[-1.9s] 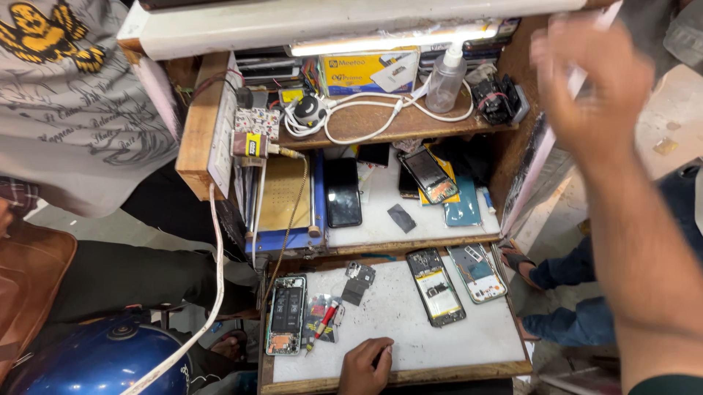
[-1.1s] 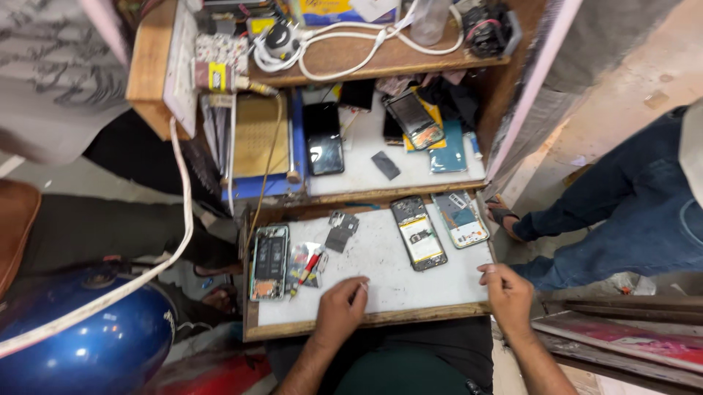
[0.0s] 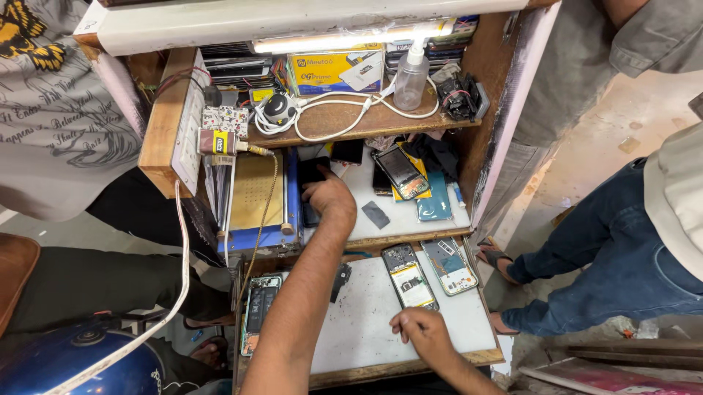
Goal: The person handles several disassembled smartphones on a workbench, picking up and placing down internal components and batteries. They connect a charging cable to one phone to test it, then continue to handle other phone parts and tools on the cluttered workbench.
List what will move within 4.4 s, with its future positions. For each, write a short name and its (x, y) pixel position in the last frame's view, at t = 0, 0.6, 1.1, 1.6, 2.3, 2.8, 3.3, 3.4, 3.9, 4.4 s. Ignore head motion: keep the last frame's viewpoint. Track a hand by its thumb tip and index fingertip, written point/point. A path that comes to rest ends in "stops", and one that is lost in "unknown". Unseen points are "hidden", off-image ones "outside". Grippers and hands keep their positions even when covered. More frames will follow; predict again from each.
black smartphone in a black case: (314, 189) (365, 265) (385, 287) (387, 305) (402, 309) (409, 316) (436, 338) (438, 342) (453, 355) (468, 372)
left hand: (328, 179)/(310, 149) (375, 293)/(365, 256) (339, 345)/(339, 330) (361, 347)/(362, 337) (371, 355)/(372, 345) (391, 364)/(385, 342) outside/(444, 389) outside/(447, 393) outside outside
right hand: (396, 311)/(388, 322) (388, 279)/(364, 268) (406, 281)/(368, 280) (407, 291)/(368, 296) (422, 299)/(384, 302) (436, 307)/(395, 311) (464, 335)/(424, 335) (467, 339)/(427, 338) (486, 353)/(444, 352) (503, 370)/(459, 367)

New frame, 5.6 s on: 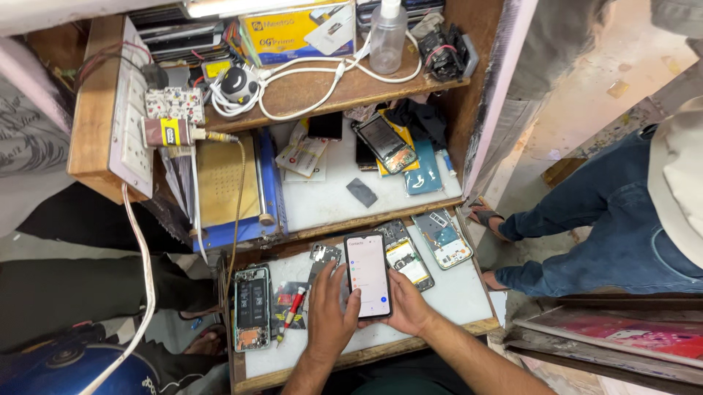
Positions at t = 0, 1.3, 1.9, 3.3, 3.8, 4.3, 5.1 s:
black smartphone in a black case: (368, 276) (360, 303) (364, 298) (374, 300) (369, 292) (376, 289) (382, 301)
left hand: (356, 291)/(342, 265) (334, 293)/(355, 281) (336, 290)/(359, 281) (350, 295)/(368, 284) (347, 286)/(362, 274) (353, 280)/(371, 270) (359, 290)/(376, 279)
right hand: (388, 263)/(355, 267) (696, 234)/(677, 189) outside (375, 306)/(377, 268) (370, 324)/(385, 265) (410, 268)/(421, 231) (647, 80)/(642, 2)

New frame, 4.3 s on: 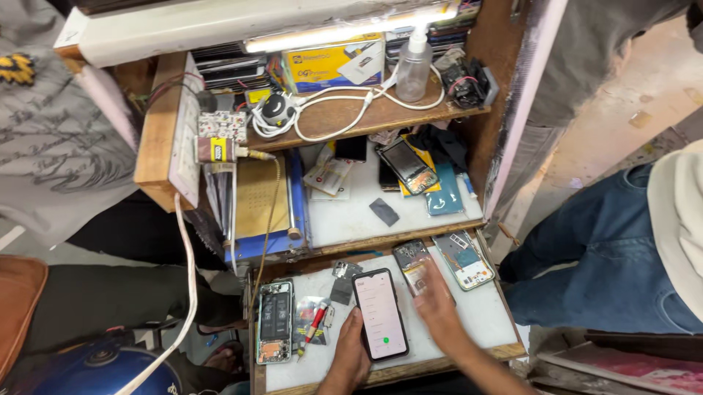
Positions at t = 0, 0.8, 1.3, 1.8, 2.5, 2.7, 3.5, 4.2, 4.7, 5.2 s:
left hand: (356, 304)/(376, 294) (361, 314)/(380, 304) (355, 305)/(375, 294) (358, 306)/(377, 298) (359, 307)/(379, 302) (359, 311)/(377, 305) (347, 307)/(363, 298) (340, 302)/(358, 294) (346, 303)/(363, 297) (350, 305)/(358, 293)
right hand: (416, 293)/(429, 254) (663, 91)/(653, 14) (393, 293)/(401, 257) (387, 305)/(379, 285) (388, 317)/(380, 286) (386, 313)/(379, 290) (477, 165)/(487, 108) (367, 311)/(367, 279) (370, 305)/(367, 284) (381, 289)/(367, 281)

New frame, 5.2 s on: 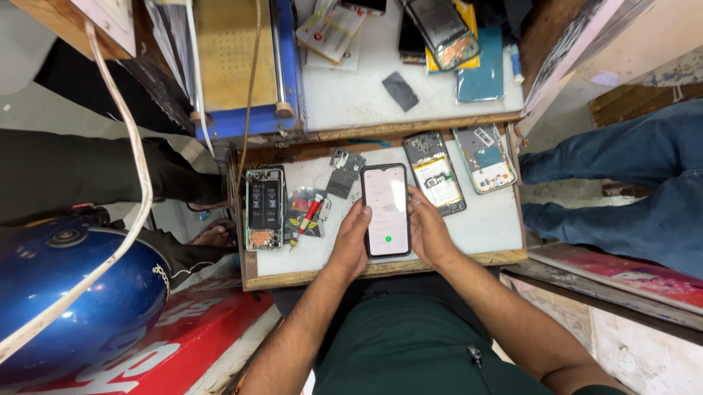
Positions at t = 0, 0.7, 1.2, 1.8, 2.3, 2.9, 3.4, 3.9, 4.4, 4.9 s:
black smartphone in a black case: (387, 211) (393, 176) (355, 25) (386, 13) outside (344, 22) stops
left hand: (370, 208)/(380, 194) (427, 198)/(377, 145) (392, 30)/outside outside outside (365, 288)/(356, 290) (326, 306)/(314, 312) (276, 283)/(262, 292) (258, 285)/(243, 296) (295, 288)/(280, 298)
right hand: (413, 194)/(394, 182) (450, 188)/(415, 164) (415, 244)/(406, 206) (413, 236)/(404, 204) (409, 235)/(399, 206) (414, 253)/(403, 246) (464, 290)/(453, 271) (479, 282)/(471, 254) (468, 275)/(463, 248) (466, 265)/(470, 236)

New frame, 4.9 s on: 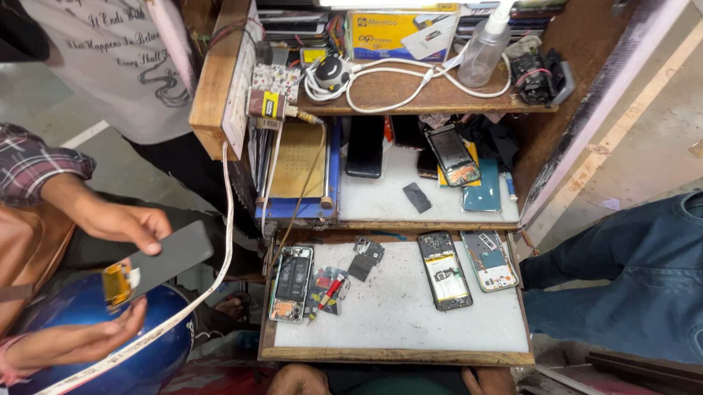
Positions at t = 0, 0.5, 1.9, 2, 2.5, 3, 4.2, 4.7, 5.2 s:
phone display panel with orange flex cable: (160, 263) (160, 263) (417, 327) (424, 320) (423, 313) (434, 312) (301, 316) (254, 311) (247, 320)
left hand: (289, 365)/(273, 373) (271, 306)/(264, 290) (373, 320)/(380, 328) (377, 317)/(384, 329) (387, 313)/(386, 326) (389, 302)/(388, 314) (281, 311)/(283, 296) (263, 316)/(258, 307) (253, 325)/(246, 316)
right hand: (455, 362)/(459, 333) (423, 358)/(425, 340) (405, 315)/(391, 320) (410, 309)/(394, 314) (416, 308)/(402, 308) (415, 305)/(403, 294) (378, 321)/(371, 316) (325, 283)/(308, 279) (308, 288)/(276, 298)

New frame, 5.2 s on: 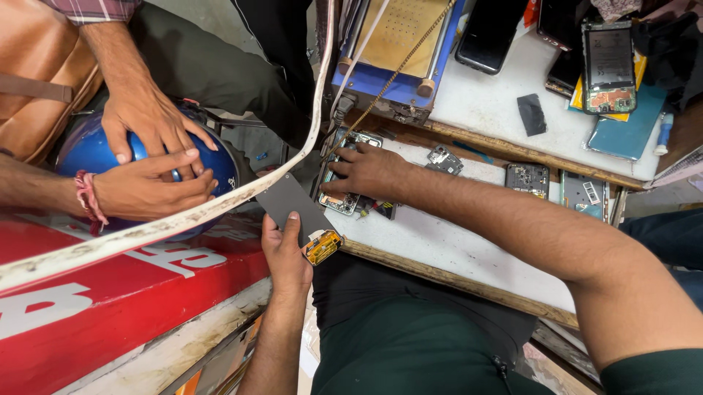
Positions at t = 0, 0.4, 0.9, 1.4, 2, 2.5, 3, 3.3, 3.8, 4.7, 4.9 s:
phone display panel with orange flex cable: (298, 217) (299, 213) (323, 206) (445, 186) (459, 194) (501, 173) (517, 172) (510, 174) (511, 177) (525, 209) (514, 208)
mint-green phone chassis with black battery: (347, 172) (355, 174) (445, 189) (534, 194) (560, 211) (562, 204) (553, 202) (548, 203) (543, 204) (527, 215) (520, 213)
left hand: (293, 214)/(287, 200) (294, 210)/(289, 194) (320, 198)/(315, 179) (441, 194)/(441, 166) (455, 200)/(455, 166) (486, 199)/(485, 149) (497, 197)/(502, 147) (492, 198)/(496, 149) (491, 199)/(497, 152) (522, 269)/(528, 209) (504, 275)/(522, 216)
right hand: (362, 190)/(323, 189) (362, 183)/(338, 183) (462, 216)/(436, 151) (587, 174)/(526, 156) (627, 197)/(558, 165) (627, 201)/(555, 167) (605, 202)/(550, 168) (600, 202)/(547, 168) (590, 206)/(545, 171) (563, 200)/(510, 180) (559, 191)/(496, 179)

